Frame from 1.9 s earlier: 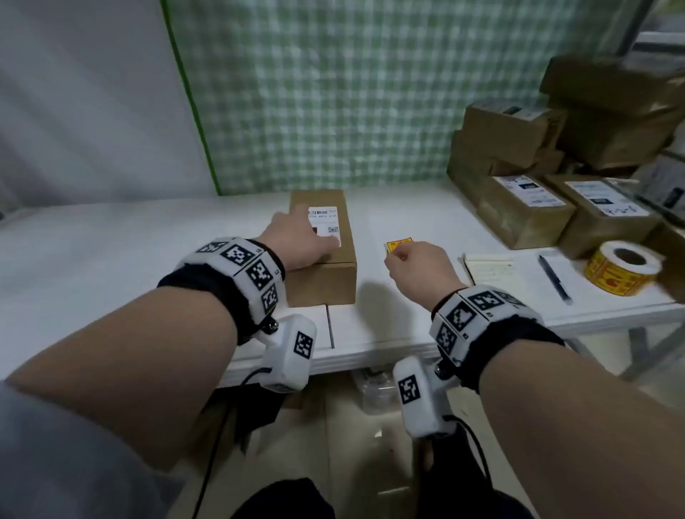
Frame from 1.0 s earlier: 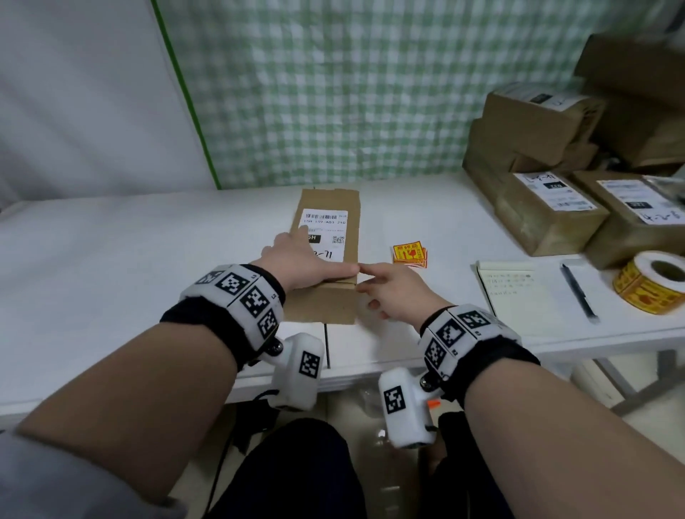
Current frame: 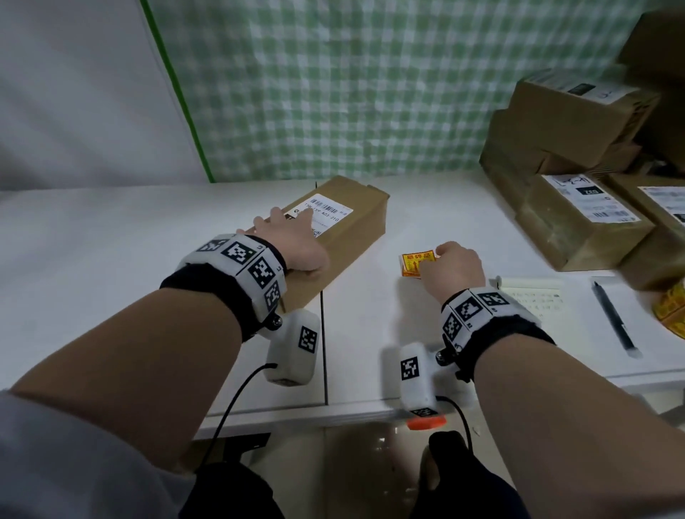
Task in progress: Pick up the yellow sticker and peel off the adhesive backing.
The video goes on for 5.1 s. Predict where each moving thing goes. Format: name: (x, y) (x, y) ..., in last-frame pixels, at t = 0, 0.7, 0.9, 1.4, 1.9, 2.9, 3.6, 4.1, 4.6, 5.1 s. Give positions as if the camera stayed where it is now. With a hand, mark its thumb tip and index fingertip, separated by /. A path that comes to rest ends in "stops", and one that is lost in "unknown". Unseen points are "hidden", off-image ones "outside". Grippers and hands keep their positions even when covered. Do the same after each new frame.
long brown cardboard box with white label: (324, 235) (326, 242) (313, 253) (272, 287) stops
yellow and red sticker: (417, 262) (416, 257) (406, 260) (348, 297) (351, 327) (357, 300) (357, 326) (362, 324) (359, 328) (359, 335)
left hand: (309, 273)/(307, 216) (324, 280)/(307, 219) (305, 294)/(289, 227) (317, 260)/(316, 245) (324, 321)/(332, 305) (349, 313)/(352, 302) (350, 326)/(351, 327) (347, 324)/(351, 327) (350, 329)/(346, 333) (352, 324)/(359, 336)
right hand: (434, 264)/(437, 255) (433, 251)/(428, 251) (412, 258)/(414, 263) (363, 295)/(357, 294) (359, 309)/(346, 298) (355, 319)/(353, 321) (355, 331)/(353, 342) (353, 332)/(355, 346) (355, 336)/(357, 351) (358, 317)/(359, 334)

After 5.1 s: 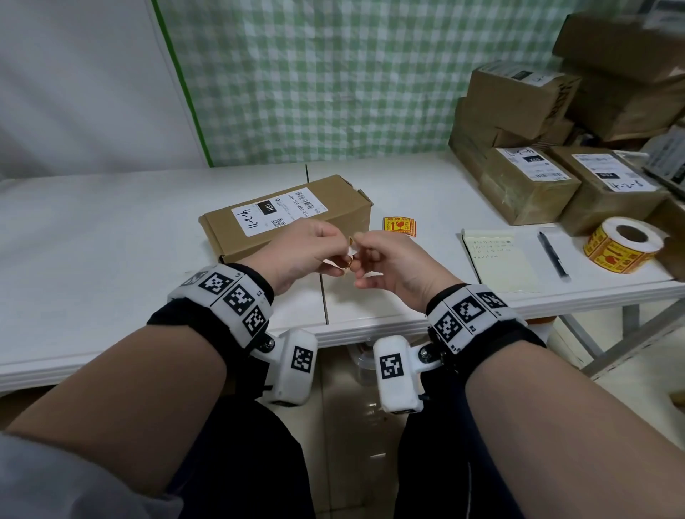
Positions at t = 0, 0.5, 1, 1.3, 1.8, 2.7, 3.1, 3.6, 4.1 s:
yellow and red sticker: (352, 251) (349, 254) (358, 227) (359, 241) (359, 240) (365, 247) (366, 248) (358, 246) (369, 244)
left hand: (346, 251)/(352, 257) (358, 236)/(348, 244) (351, 222)/(352, 228) (359, 238)/(363, 240) (367, 228)/(367, 233) (369, 238)/(365, 242) (374, 230)/(367, 244) (362, 199)/(383, 235) (373, 213)/(383, 239)
right hand: (351, 242)/(352, 253) (345, 236)/(353, 243) (363, 221)/(366, 228) (354, 221)/(355, 239) (350, 223)/(358, 235) (360, 214)/(365, 238) (355, 222)/(363, 237) (350, 216)/(362, 234) (359, 210)/(362, 230)

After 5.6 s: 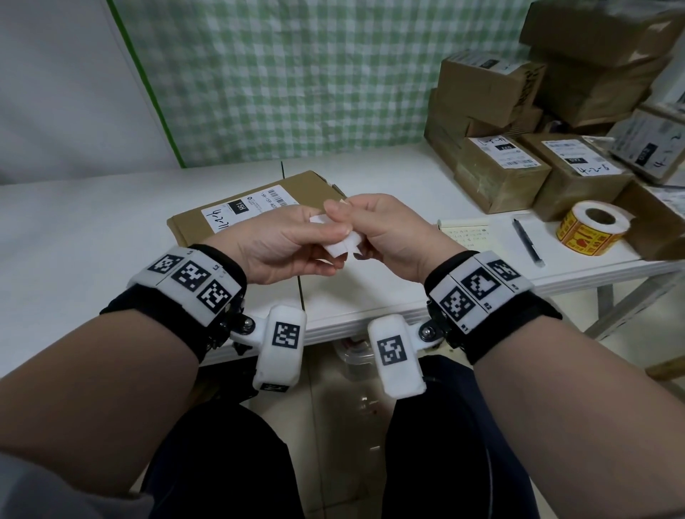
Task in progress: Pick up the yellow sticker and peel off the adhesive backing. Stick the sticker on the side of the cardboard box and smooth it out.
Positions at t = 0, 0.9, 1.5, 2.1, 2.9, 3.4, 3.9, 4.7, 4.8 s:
yellow and red sticker: (339, 238) (336, 221) (334, 233) (327, 240) (316, 239) (316, 249) (317, 253) (339, 246) (341, 247)
white sticker backing paper: hidden (388, 203) (375, 247) hidden hidden hidden hidden (370, 271) (371, 270)
left hand: (359, 233)/(358, 236) (345, 220)/(366, 215) (347, 243)/(340, 238) (330, 241)/(325, 233) (319, 231)/(328, 215) (330, 236)/(340, 230) (323, 246)/(341, 234) (338, 231)/(336, 240) (337, 229)/(337, 240)
right hand: (325, 204)/(332, 229) (382, 179)/(375, 199) (370, 234)/(385, 226) (340, 245)/(344, 242) (331, 245)/(327, 238) (336, 236)/(339, 240) (338, 244)/(341, 246) (342, 239)/(345, 239) (342, 240)/(345, 241)

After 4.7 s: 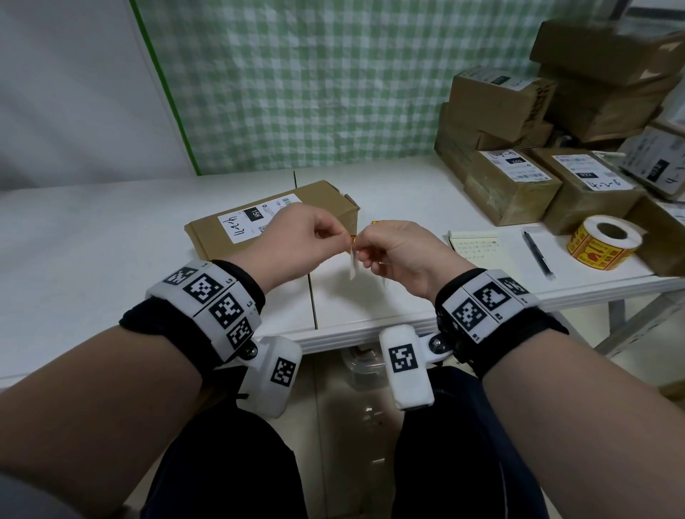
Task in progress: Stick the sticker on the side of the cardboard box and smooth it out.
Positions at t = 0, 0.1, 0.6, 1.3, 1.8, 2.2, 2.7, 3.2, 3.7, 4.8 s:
yellow and red sticker: (353, 255) (355, 255) (355, 259) (348, 257) (350, 252) (337, 258) (351, 249) (348, 245) (332, 218) (319, 240)
left hand: (352, 239)/(350, 248) (351, 238)/(351, 248) (344, 243)/(344, 253) (340, 237)/(342, 249) (342, 232)/(344, 241) (342, 239)/(344, 249) (345, 233)/(350, 241) (351, 227)/(350, 235) (314, 211)/(324, 211) (315, 227)/(317, 232)
right hand: (356, 247)/(360, 248) (356, 248)/(360, 249) (353, 252)/(355, 255) (345, 232)/(347, 247) (360, 243)/(358, 250) (351, 246)/(349, 257) (355, 234)/(357, 244) (351, 233)/(355, 243) (387, 241)/(386, 248) (326, 245)/(328, 243)

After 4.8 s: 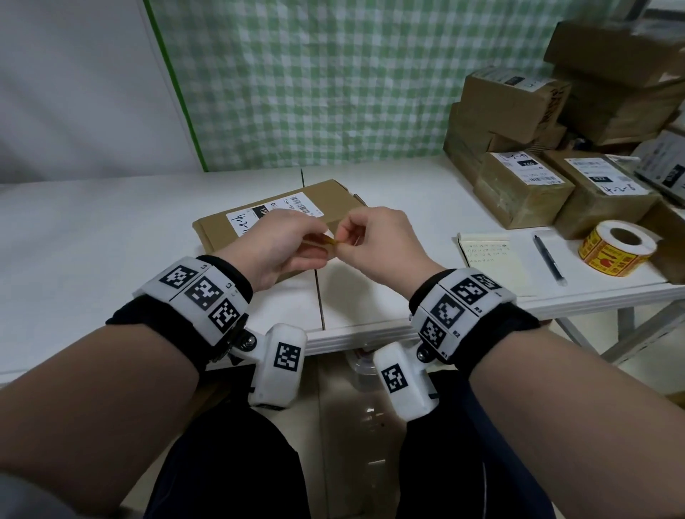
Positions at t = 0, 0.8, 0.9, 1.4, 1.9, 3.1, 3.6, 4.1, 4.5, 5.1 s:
yellow and red sticker: (330, 240) (329, 245) (325, 248) (306, 252) (309, 250) (304, 250) (303, 251) (304, 252) (303, 252) (304, 218)
left hand: (326, 227)/(327, 232) (277, 256)/(262, 220) (273, 253)/(262, 223) (304, 231)/(264, 231) (317, 240)/(265, 225) (292, 242)/(266, 233) (286, 246)/(268, 234) (279, 248)/(266, 235) (278, 249)/(266, 231) (264, 238)/(246, 219)
right hand: (336, 246)/(339, 244) (333, 251)/(344, 244) (330, 255)/(339, 250) (310, 254)/(316, 253) (313, 242)/(316, 251) (291, 255)/(298, 212) (300, 250)/(294, 204) (307, 262)/(297, 201) (294, 253)/(303, 210) (279, 227)/(294, 172)

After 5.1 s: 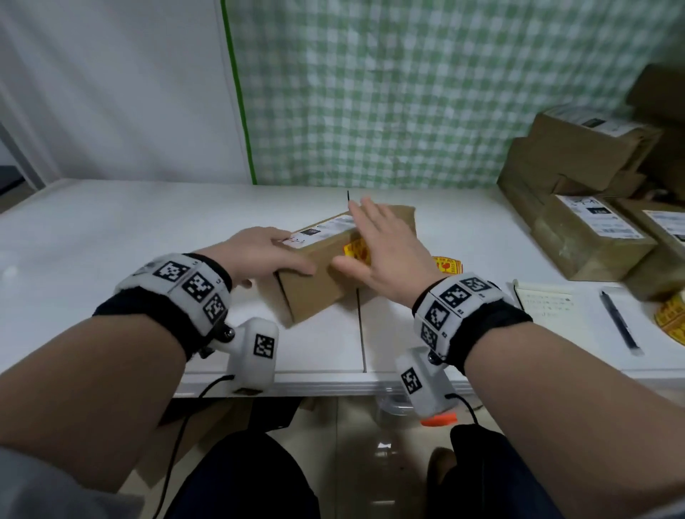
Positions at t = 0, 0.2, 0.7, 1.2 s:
long brown cardboard box with white label: (337, 260) (332, 255) (329, 227) (353, 189)
yellow and red sticker: (358, 250) (353, 237) (344, 209) (355, 172)
left hand: (315, 267)/(296, 242) (299, 254)/(289, 265) (291, 211)/(289, 221) (312, 177)/(300, 157)
right hand: (333, 258)/(352, 201) (318, 308)/(327, 215) (350, 248)/(338, 184) (356, 200)/(355, 156)

